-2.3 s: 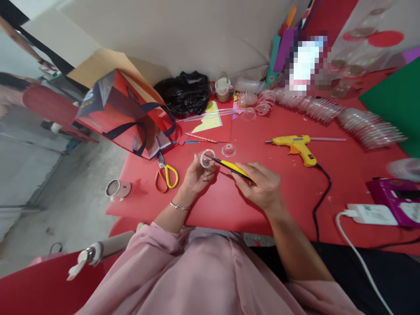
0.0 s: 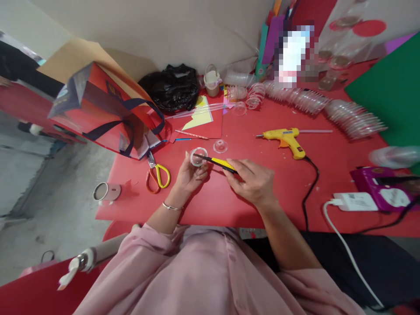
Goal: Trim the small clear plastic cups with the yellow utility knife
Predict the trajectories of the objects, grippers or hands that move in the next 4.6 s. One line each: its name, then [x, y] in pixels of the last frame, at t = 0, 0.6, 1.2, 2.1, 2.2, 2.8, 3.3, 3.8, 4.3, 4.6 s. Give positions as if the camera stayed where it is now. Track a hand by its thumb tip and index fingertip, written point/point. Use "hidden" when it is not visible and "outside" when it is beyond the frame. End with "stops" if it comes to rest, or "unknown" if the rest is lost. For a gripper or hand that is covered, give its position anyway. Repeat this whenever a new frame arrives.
right hand: [229, 172]/[228, 161] [229, 173]/[226, 161] [229, 173]/[226, 162] [230, 169]/[230, 160] [230, 168]/[230, 160] [233, 166]/[231, 157] stops

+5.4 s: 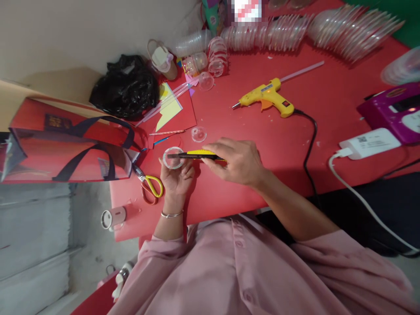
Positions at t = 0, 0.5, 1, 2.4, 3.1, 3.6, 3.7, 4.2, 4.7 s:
yellow and black utility knife: [198, 154] [199, 154] [198, 152] [202, 151] [199, 154] [201, 151] [201, 153] [207, 139] [205, 145]
small clear plastic cup: [173, 157] [175, 158] [175, 157] [176, 153] [174, 155] [174, 156] [173, 156] [188, 160] [183, 162]
left hand: [159, 155]/[177, 158] [157, 154]/[178, 158] [160, 153]/[178, 160] [162, 153]/[177, 154] [160, 154]/[174, 151] [160, 153]/[175, 157] [160, 153]/[175, 157] [195, 161]/[183, 154] [191, 165]/[177, 154]
right hand: [207, 157]/[203, 149] [209, 157]/[204, 149] [207, 155]/[203, 146] [209, 155]/[204, 146] [208, 158]/[204, 148] [209, 155]/[204, 145] [209, 156]/[204, 147] [213, 147]/[210, 132] [216, 157]/[211, 136]

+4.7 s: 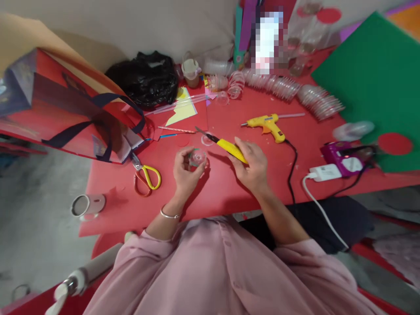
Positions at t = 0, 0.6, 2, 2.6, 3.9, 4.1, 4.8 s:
yellow and black utility knife: [226, 146] [224, 175] [217, 169] [227, 165] [234, 160] [234, 161] [244, 163]
small clear plastic cup: [198, 157] [192, 160] [187, 162] [186, 162] [186, 163] [189, 160] [198, 167]
left hand: [205, 162]/[194, 149] [199, 166]/[193, 151] [180, 160]/[184, 148] [179, 159]/[181, 150] [179, 156]/[182, 153] [192, 164]/[188, 152] [202, 172]/[200, 163]
right hand: [231, 158]/[234, 140] [228, 185]/[228, 168] [228, 177]/[220, 163] [236, 173]/[230, 160] [241, 171]/[241, 156] [240, 171]/[242, 158] [247, 173]/[252, 161]

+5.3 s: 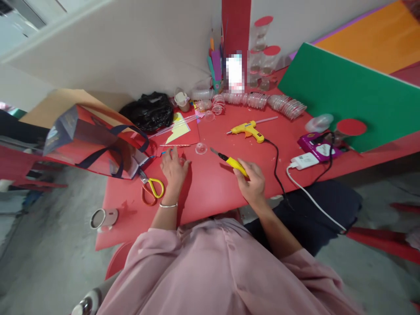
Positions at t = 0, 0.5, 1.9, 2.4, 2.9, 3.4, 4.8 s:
yellow and black utility knife: [232, 162] [232, 162] [213, 144] [210, 153] [209, 153] [208, 156] [213, 157]
small clear plastic cup: [180, 161] [183, 163] [200, 154] [187, 157] [188, 155] [191, 159] [192, 164]
left hand: [188, 161]/[176, 147] [187, 164]/[181, 156] [206, 154]/[201, 149] [191, 157]/[190, 151] [190, 156]/[191, 151] [186, 155]/[194, 152] [187, 155]/[200, 158]
right hand: [236, 171]/[238, 160] [238, 172]/[239, 160] [220, 151]/[219, 139] [216, 157]/[213, 147] [216, 157]/[210, 147] [215, 159]/[209, 149] [219, 161]/[214, 151]

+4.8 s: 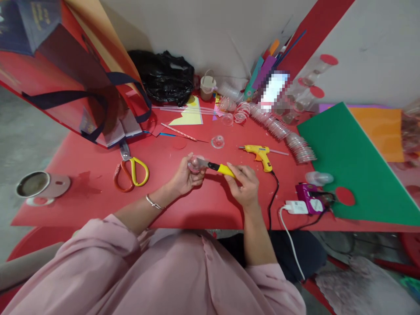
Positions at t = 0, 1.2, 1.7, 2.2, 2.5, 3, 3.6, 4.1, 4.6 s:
yellow and black utility knife: [223, 169] [223, 167] [225, 166] [229, 166] [229, 165] [231, 164] [236, 164] [227, 166] [232, 172]
small clear plastic cup: [196, 164] [200, 157] [201, 159] [201, 158] [201, 160] [211, 168] [216, 175] [209, 168] [202, 161]
left hand: [195, 152]/[208, 163] [201, 157]/[202, 151] [200, 158]/[203, 154] [198, 159]/[203, 152] [200, 160]/[204, 154] [208, 173]/[216, 164] [214, 179]/[211, 163] [211, 176]/[212, 157] [205, 165]/[200, 149]

